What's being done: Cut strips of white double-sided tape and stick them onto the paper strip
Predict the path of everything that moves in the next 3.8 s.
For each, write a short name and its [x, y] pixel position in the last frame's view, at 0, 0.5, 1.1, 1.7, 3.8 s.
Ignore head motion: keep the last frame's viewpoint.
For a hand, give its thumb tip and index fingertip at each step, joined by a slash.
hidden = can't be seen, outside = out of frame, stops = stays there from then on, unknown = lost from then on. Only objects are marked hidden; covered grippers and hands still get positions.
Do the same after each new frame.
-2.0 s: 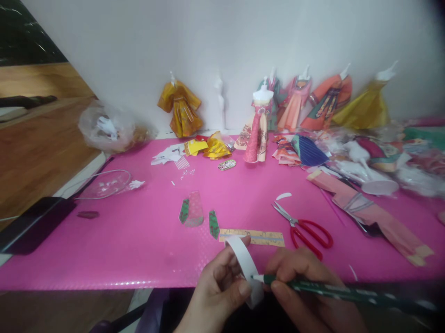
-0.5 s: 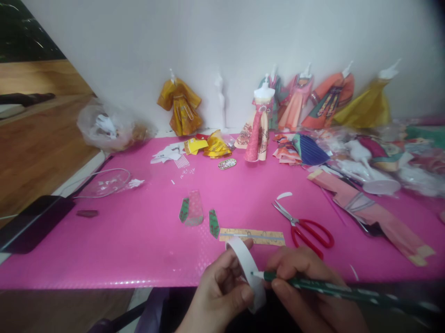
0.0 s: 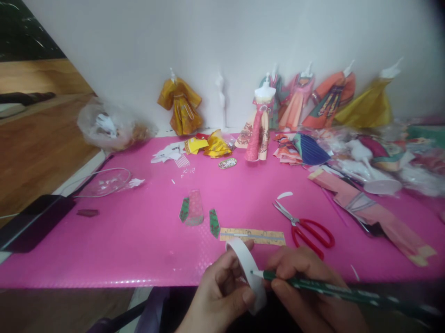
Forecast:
dark green dotted pencil: [344, 292] [344, 293] [345, 292] [344, 288] [312, 192]
left hand: [262, 293]/[256, 246] [264, 298]/[260, 246] [266, 302]/[261, 250] [268, 304]/[263, 251] [244, 280]/[244, 244]
right hand: [273, 279]/[278, 290] [273, 279]/[277, 292] [274, 279]/[278, 290] [272, 278]/[276, 287] [317, 191]/[311, 185]

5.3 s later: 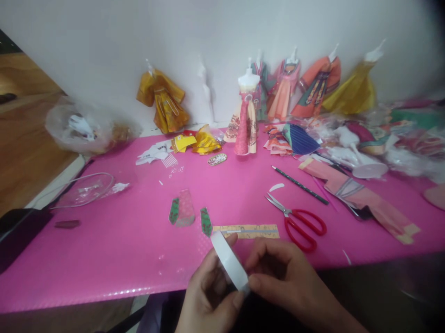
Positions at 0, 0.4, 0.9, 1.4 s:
left hand: [248, 287]/[233, 238] [244, 282]/[231, 239] [241, 284]/[232, 243] [240, 270]/[232, 243]
right hand: [243, 288]/[256, 280] [248, 283]/[259, 285] [245, 282]/[266, 286] [250, 288]/[264, 291]

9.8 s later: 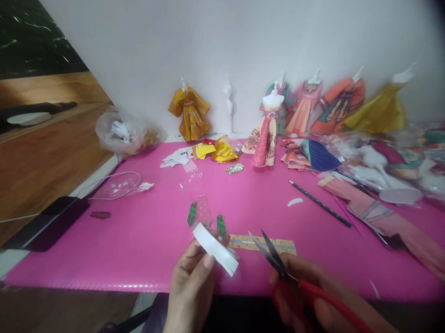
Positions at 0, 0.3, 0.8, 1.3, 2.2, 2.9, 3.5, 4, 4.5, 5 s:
white double-sided tape roll: [214, 249] [240, 262] [252, 264] [254, 293] [226, 251] [227, 252] [227, 251] [226, 251] [227, 249] [221, 246]
red-handled scissors: hidden [295, 280] [304, 278] [306, 288] [281, 291] [281, 291] [280, 291] [281, 291] [282, 290] [292, 271]
left hand: [211, 252]/[212, 231] [237, 267]/[237, 247] [240, 284]/[255, 284] unknown

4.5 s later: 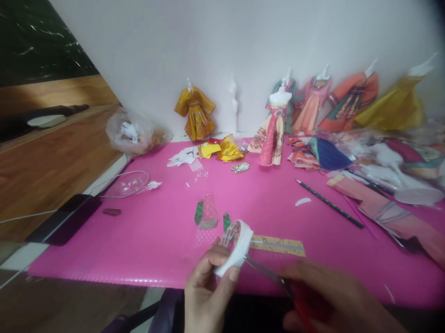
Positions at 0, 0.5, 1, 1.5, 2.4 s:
white double-sided tape roll: [234, 247] [229, 244] [240, 251] [249, 261] [260, 268]
red-handled scissors: [292, 290] [301, 270] [325, 228] [323, 227] [338, 226]
left hand: [235, 267]/[230, 277] [230, 261]/[225, 269] [240, 266]/[233, 273] [247, 277]/[244, 286] [259, 287]/[256, 294]
right hand: [285, 310]/[281, 289] [299, 290]/[292, 260] [326, 231]/[323, 219] [325, 227]/[323, 222] [296, 269]/[288, 261]

